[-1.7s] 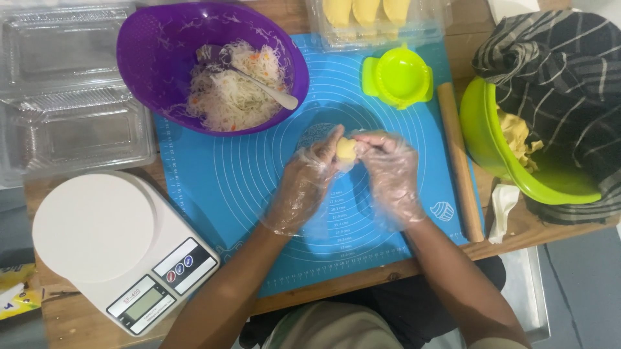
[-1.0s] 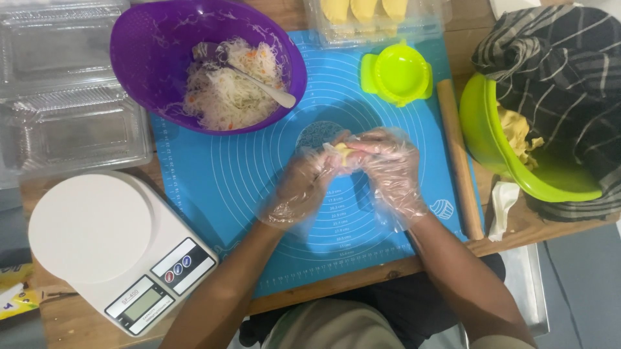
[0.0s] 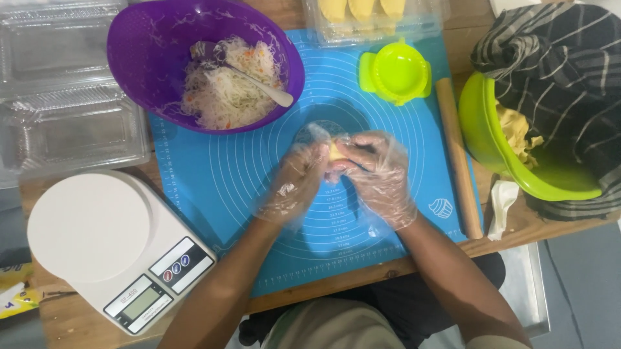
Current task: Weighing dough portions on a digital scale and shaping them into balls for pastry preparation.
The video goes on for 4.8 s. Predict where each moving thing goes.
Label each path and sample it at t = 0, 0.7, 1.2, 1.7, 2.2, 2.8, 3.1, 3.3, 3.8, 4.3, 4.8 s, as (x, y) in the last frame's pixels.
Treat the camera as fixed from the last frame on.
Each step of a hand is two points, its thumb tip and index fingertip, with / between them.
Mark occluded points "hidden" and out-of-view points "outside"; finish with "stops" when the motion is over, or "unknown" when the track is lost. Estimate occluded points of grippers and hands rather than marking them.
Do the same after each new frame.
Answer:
small yellow dough ball: (336, 152) (329, 155) (338, 156) (342, 159) (331, 153) (334, 159) (331, 162) (332, 165) (332, 169) (343, 150) (340, 154)
left hand: (330, 150)/(323, 164) (319, 140)/(322, 163) (332, 154)/(334, 152) (336, 150)/(345, 157) (331, 138)/(339, 148) (326, 140)/(344, 157) (313, 139)/(329, 160) (314, 145)/(328, 170) (326, 142)/(340, 168) (329, 143)/(334, 138) (329, 144)/(343, 145)
right hand: (334, 163)/(342, 140) (330, 166)/(336, 145) (334, 161)/(339, 142) (346, 148)/(355, 130) (331, 161)/(338, 138) (324, 163)/(331, 139) (324, 179)/(329, 146) (337, 175)/(339, 156) (351, 158)/(354, 155) (354, 130)/(356, 126) (340, 153)/(346, 139)

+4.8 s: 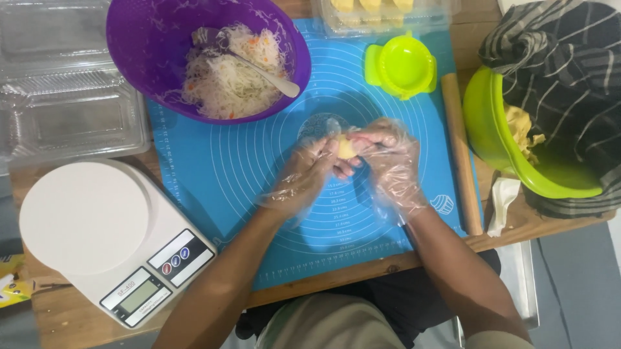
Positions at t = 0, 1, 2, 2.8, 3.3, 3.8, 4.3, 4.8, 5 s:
small yellow dough ball: (345, 147) (342, 154) (356, 156) (329, 177) (327, 181) (359, 154) (354, 147) (346, 147) (348, 149)
left hand: (335, 137)/(348, 138) (337, 132)/(350, 152) (345, 146)/(355, 164) (311, 122)/(314, 120) (327, 133)/(328, 128) (348, 156)/(364, 141) (350, 153)/(360, 132) (356, 157)/(355, 131) (353, 161)/(355, 138)
right hand: (346, 146)/(352, 132) (336, 144)/(342, 139) (350, 138)/(355, 134) (321, 189)/(324, 169) (315, 187)/(322, 180) (354, 141)/(368, 138) (346, 162)/(360, 132) (354, 145)/(371, 155) (353, 145)/(369, 164)

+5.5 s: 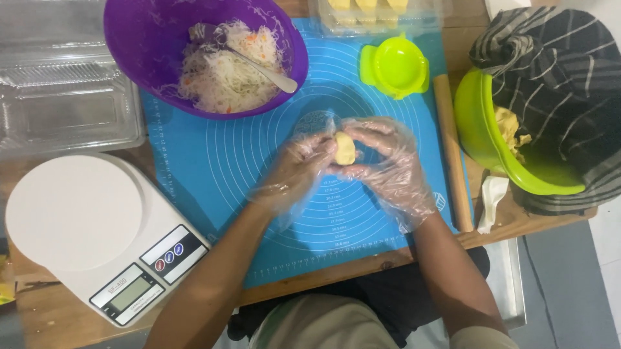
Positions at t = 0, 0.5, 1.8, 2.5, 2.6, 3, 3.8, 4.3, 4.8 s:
small yellow dough ball: (343, 148) (338, 151) (331, 152) (340, 156) (346, 150) (345, 135) (346, 145) (338, 143) (345, 150)
left hand: (339, 146)/(340, 138) (336, 145)/(347, 142) (318, 125)/(327, 149) (337, 132)/(348, 142) (337, 133)/(352, 147) (344, 143)/(347, 122) (348, 158)/(346, 130) (341, 134)/(346, 125) (341, 144)/(354, 144)
right hand: (335, 174)/(344, 128) (337, 155)/(343, 146) (333, 164)/(339, 137) (355, 158)/(352, 146) (352, 143)/(351, 142) (346, 143)/(357, 118) (351, 140)/(354, 136) (345, 155)/(352, 130) (348, 142)/(349, 135)

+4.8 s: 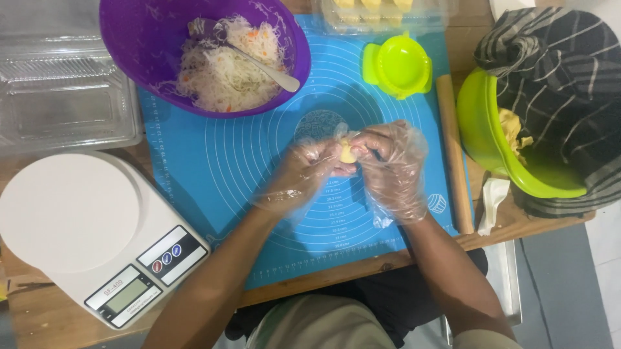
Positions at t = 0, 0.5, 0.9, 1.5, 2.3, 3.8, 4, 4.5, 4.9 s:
small yellow dough ball: (347, 152) (344, 140) (350, 142) (345, 142) (349, 139) (356, 144) (357, 151) (344, 140) (351, 148)
left hand: (343, 146)/(356, 145) (337, 141)/(345, 132) (350, 145)/(344, 132) (339, 142)/(334, 142) (331, 129)/(333, 119) (341, 149)/(349, 135) (336, 149)/(351, 138) (333, 141)/(340, 124) (343, 150)/(351, 133)
right hand: (351, 144)/(352, 136) (342, 154)/(348, 133) (345, 146)/(351, 128) (336, 151)/(348, 132) (350, 141)/(356, 130) (353, 150)/(362, 129) (366, 140)/(362, 131) (344, 138)/(349, 126) (384, 185)/(360, 137)

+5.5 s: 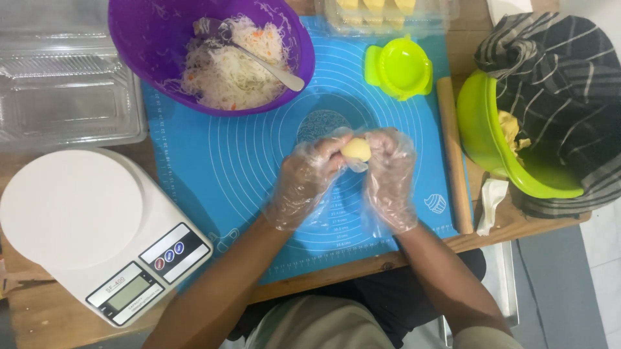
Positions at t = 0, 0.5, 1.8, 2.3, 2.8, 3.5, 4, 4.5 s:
small yellow dough ball: (356, 149) (355, 138) (335, 163) (349, 148) (354, 145) (350, 144) (358, 135) (356, 150)
left hand: (353, 152)/(349, 138) (353, 149)/(350, 129) (350, 157)/(350, 127) (355, 157)/(350, 119) (357, 156)/(358, 128) (352, 157)/(342, 123) (351, 156)/(354, 119) (344, 144)/(367, 129)
right hand: (358, 137)/(354, 143) (364, 136)/(363, 122) (344, 150)/(334, 149) (356, 137)/(354, 136) (357, 141)/(361, 132) (355, 142)/(353, 139) (354, 137)/(362, 121) (428, 217)/(376, 134)

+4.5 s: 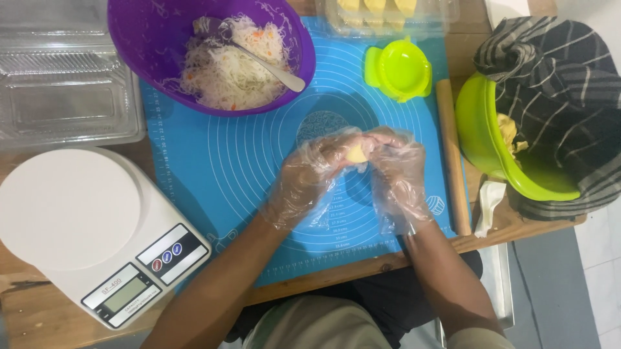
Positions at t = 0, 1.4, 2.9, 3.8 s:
left hand: (345, 146)/(369, 132) (348, 157)/(340, 126) (349, 164)/(357, 141) (348, 156)/(356, 134)
right hand: (428, 220)/(376, 137) (356, 149)/(363, 140) (360, 143)/(367, 141) (355, 151)/(366, 140)

